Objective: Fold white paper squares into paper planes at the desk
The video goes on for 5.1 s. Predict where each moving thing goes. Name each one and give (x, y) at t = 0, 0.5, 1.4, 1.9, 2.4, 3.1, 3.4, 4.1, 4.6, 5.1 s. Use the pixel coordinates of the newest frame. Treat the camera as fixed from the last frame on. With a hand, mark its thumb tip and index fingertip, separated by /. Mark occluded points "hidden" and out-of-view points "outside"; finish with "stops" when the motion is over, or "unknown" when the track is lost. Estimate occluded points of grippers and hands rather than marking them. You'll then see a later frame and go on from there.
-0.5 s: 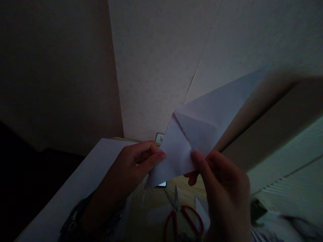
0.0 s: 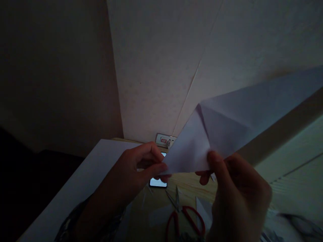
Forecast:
folded white paper: (217, 133) (197, 133) (164, 168) (168, 160) (174, 159) (185, 147) (184, 146) (181, 147) (176, 149) (174, 150)
left hand: (169, 164)/(161, 169) (162, 151)/(165, 141) (161, 153)/(159, 156) (153, 150)/(154, 150) (136, 133)/(150, 140) (161, 159)/(159, 160) (161, 158)/(161, 148) (157, 157)/(157, 158) (156, 160)/(157, 165) (155, 163)/(154, 167)
right hand: (210, 152)/(209, 179) (199, 155)/(198, 176) (183, 158)/(183, 156) (185, 160)/(186, 177) (193, 162)/(182, 156) (191, 158)/(189, 152) (189, 161)/(186, 165) (189, 161)/(191, 176) (192, 158)/(190, 164) (191, 161)/(189, 165)

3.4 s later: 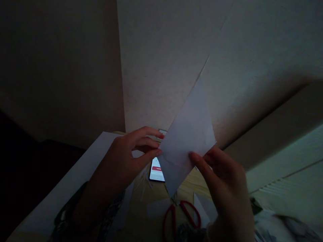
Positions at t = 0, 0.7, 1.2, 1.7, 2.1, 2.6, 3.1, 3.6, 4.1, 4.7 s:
folded white paper: (187, 140) (184, 141) (179, 143) (177, 144) (155, 198) (150, 217) (148, 218) (145, 222) (144, 218) (144, 216)
left hand: (163, 150)/(164, 140) (160, 149)/(160, 151) (158, 152)/(159, 158) (157, 155)/(156, 159) (134, 206)/(132, 204) (135, 233)/(133, 223) (133, 238)/(131, 229) (132, 235)/(131, 231) (130, 232)/(129, 223) (129, 234)/(128, 227)
right hand: (191, 154)/(187, 159) (191, 155)/(192, 170) (194, 153)/(192, 158) (193, 154)/(191, 159) (175, 210)/(174, 206) (158, 228)/(155, 227) (157, 230)/(155, 225) (155, 232)/(154, 224) (151, 234)/(150, 229) (153, 230)/(151, 225)

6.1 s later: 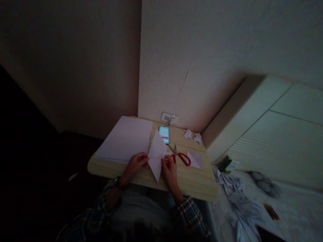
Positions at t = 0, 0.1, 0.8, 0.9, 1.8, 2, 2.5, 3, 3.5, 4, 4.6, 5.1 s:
folded white paper: (157, 155) (158, 156) (156, 156) (156, 155) (157, 163) (157, 164) (155, 165) (155, 159) (150, 158) (150, 157) (153, 157) (155, 165)
left hand: (151, 158)/(149, 159) (150, 158)/(148, 159) (151, 160)/(149, 162) (151, 159)/(149, 161) (153, 163)/(154, 158) (153, 164)/(154, 154) (153, 166)/(156, 155) (151, 164)/(151, 151) (146, 154)/(146, 150) (146, 154)/(145, 151) (152, 156)/(151, 155) (148, 152)/(151, 155)
right hand: (162, 159)/(161, 159) (162, 159)/(161, 159) (161, 160)/(162, 164) (161, 160)/(161, 164) (161, 161)/(162, 158) (161, 161)/(161, 158) (159, 161)/(157, 157) (161, 158)/(159, 155) (158, 162)/(158, 162) (161, 156)/(162, 159) (159, 154)/(160, 149) (163, 154)/(159, 156)

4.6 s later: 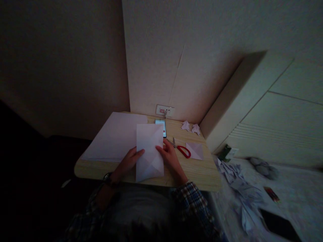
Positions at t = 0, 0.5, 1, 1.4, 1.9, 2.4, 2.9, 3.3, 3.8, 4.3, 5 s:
folded white paper: (150, 152) (152, 159) (153, 156) (153, 151) (147, 146) (149, 150) (149, 151) (152, 155) (152, 156) stops
left hand: (148, 150)/(148, 150) (143, 146)/(146, 149) (150, 148)/(147, 139) (154, 152)/(152, 150) (145, 144)/(144, 144) (147, 145)/(148, 145) (145, 144)/(147, 141) (149, 149)/(149, 142) (151, 153)/(150, 144) stops
right hand: (156, 147)/(156, 142) (160, 148)/(156, 150) (164, 145)/(160, 139) (161, 143)/(161, 145) (164, 146)/(164, 141) (161, 152)/(153, 147) (158, 154)/(151, 148) (157, 154)/(151, 153) (158, 153)/(156, 152) (154, 155)/(153, 156) (155, 153)/(155, 152)

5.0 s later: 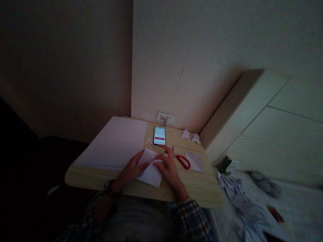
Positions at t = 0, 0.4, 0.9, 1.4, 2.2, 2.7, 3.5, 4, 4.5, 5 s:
folded white paper: (150, 168) (149, 167) (146, 158) (152, 156) (156, 155) (153, 163) (149, 170) (152, 167) (155, 163) (153, 163)
left hand: (150, 162)/(149, 152) (145, 155)/(147, 153) (136, 149)/(135, 146) (145, 153)/(145, 148) (151, 151)/(151, 150) (146, 151)/(144, 156) (135, 152)/(137, 157) (140, 152)/(142, 153) (143, 149)/(152, 148) (143, 149)/(151, 150)
right hand: (153, 162)/(154, 162) (154, 161)/(156, 160) (158, 159)/(164, 146) (161, 155)/(161, 150) (166, 151)/(169, 143) (163, 159)/(156, 155) (161, 170)/(155, 152) (163, 180)/(146, 164) (154, 181)/(144, 167) (150, 182)/(140, 168)

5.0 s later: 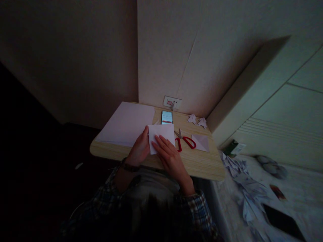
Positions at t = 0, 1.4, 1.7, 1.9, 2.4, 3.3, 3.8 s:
folded white paper: (161, 138) (168, 136) (168, 137) stops
left hand: (153, 126)/(159, 128) (162, 147)/(161, 143) (161, 146)/(161, 146) (159, 145)/(160, 147) (160, 146)/(159, 148) (163, 151)/(164, 147) (163, 150)/(162, 148)

